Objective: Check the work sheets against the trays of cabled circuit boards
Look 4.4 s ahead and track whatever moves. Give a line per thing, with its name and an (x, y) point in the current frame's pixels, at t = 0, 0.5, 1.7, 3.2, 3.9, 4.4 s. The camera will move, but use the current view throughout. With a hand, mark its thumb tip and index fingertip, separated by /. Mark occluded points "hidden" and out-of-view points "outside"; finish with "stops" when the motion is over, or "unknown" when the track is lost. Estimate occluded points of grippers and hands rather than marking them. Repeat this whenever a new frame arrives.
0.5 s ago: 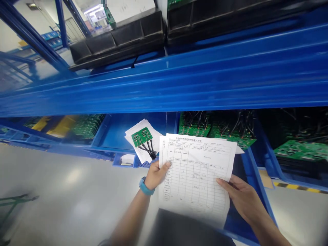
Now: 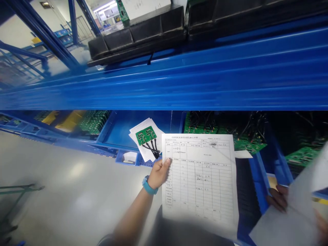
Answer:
green circuit board with black cables: (146, 135) (146, 135) (146, 135) (144, 144) (143, 145) (154, 143)
loose stack of white work sheets: (148, 139) (148, 139) (148, 139) (150, 148) (136, 165) (142, 173)
white printed work sheets: (200, 181) (195, 180) (189, 177) (188, 175) (188, 175) hidden
left hand: (169, 159)/(176, 162) (174, 156)/(178, 160) (176, 166)/(174, 164) (144, 157)/(146, 157) (133, 172)/(133, 167) (123, 204)/(127, 187)

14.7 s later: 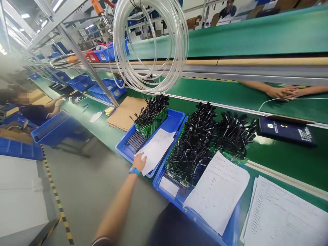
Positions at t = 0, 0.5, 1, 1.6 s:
white printed work sheets: (155, 150) (158, 151) (150, 144) (159, 159)
left hand: (146, 157)/(144, 152) (153, 144)/(150, 144) (138, 152)/(139, 145) (141, 164)/(141, 151)

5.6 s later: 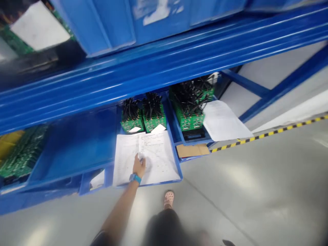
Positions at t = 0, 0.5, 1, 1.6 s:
left hand: (146, 158)/(140, 153) (287, 219)/(262, 189) unknown

